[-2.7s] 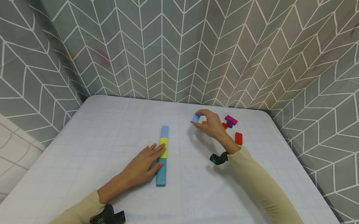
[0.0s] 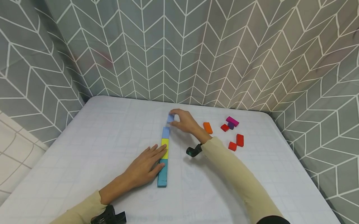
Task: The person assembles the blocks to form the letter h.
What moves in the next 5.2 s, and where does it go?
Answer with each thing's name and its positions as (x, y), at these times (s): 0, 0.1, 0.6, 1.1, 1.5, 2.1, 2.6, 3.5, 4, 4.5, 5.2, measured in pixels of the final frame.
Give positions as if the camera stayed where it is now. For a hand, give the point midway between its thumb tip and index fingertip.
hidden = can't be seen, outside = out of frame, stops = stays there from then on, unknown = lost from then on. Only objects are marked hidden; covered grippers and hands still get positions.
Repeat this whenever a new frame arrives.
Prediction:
right hand: (168, 119) (168, 119) (165, 120) (164, 121) (165, 122) (165, 123) (164, 123) (168, 120) (175, 119) (185, 121) (198, 119)

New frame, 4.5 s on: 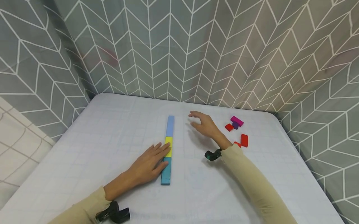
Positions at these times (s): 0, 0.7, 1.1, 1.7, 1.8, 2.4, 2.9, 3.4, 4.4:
right hand: (189, 120) (203, 118) (207, 118) (217, 119) (219, 119) (230, 120) (237, 128) (240, 135) (241, 139)

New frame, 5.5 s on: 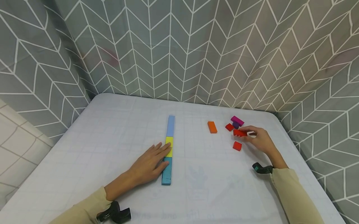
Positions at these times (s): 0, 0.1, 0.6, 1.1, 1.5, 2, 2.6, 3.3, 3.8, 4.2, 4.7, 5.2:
long red block: (240, 133) (240, 133) (234, 129) (228, 129) (223, 130) (216, 131) (209, 132) (202, 133) (198, 133) (197, 132) (193, 133) (188, 136)
right hand: (241, 134) (241, 134) (235, 131) (229, 131) (224, 131) (216, 132) (209, 133) (202, 134) (198, 134) (196, 133) (192, 134) (186, 137)

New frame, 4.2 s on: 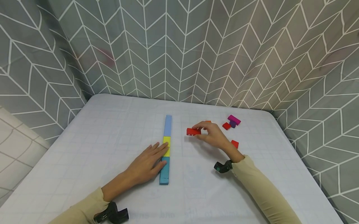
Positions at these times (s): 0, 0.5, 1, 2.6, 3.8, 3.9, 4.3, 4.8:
long red block: (194, 132) (190, 133) (185, 136) (177, 139) stops
right hand: (193, 133) (189, 134) (183, 137) (176, 140) (182, 139) (185, 138) (198, 133) (213, 130)

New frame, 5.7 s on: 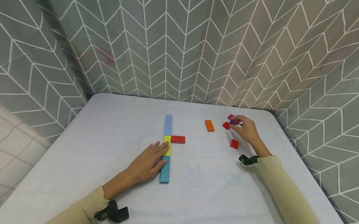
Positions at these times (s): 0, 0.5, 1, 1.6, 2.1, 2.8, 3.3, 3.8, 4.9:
small red square block: (226, 125) (226, 125) (226, 125) (228, 129) (228, 125) (224, 123) (220, 123) (216, 124) (209, 129)
right hand: (231, 123) (235, 121) (229, 125) (227, 131) (228, 127) (224, 125) (220, 125) (215, 126) (208, 130)

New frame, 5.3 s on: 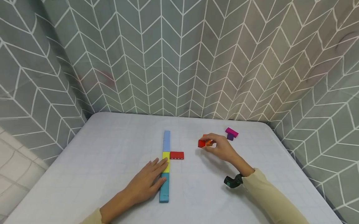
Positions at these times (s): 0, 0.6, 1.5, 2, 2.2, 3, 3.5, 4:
small red square block: (201, 144) (197, 147) (192, 152) (189, 154) stops
right hand: (202, 145) (198, 149) (191, 153) (188, 155) (188, 155) (187, 156) (188, 156) (199, 153)

